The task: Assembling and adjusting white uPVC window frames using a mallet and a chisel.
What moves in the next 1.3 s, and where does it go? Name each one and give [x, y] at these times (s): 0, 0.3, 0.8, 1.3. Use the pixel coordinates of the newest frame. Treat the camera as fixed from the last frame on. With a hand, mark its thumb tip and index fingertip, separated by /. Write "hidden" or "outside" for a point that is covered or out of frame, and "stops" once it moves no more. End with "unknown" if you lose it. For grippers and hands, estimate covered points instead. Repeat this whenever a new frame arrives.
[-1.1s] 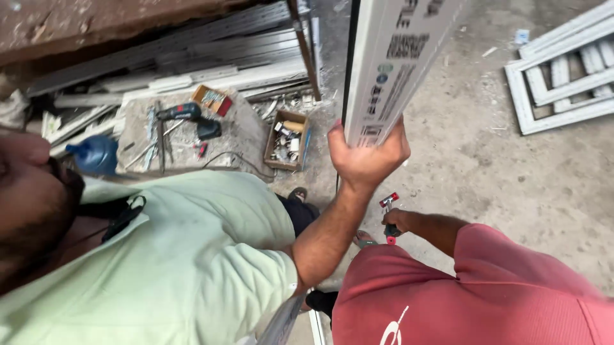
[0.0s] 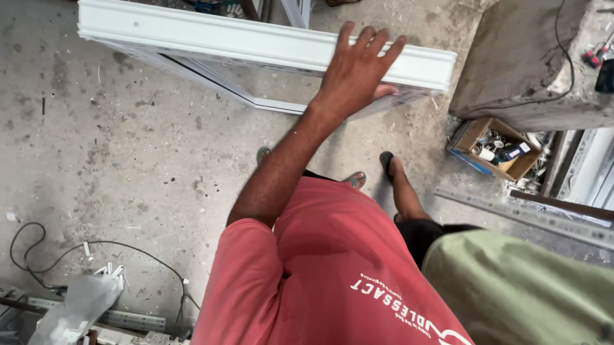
white uPVC window frame: [267, 48] [301, 61] [301, 40] [334, 53]
red-tipped mallet: [374, 243] [370, 237] [353, 200] [356, 220]
left hand: [395, 94]/[399, 36] [217, 78]/[189, 18] [173, 54]/outside [208, 58]/[176, 10]
right hand: [413, 241]/[417, 240] [383, 239]/[387, 239] [341, 240]/[346, 240] [341, 231]/[344, 231]

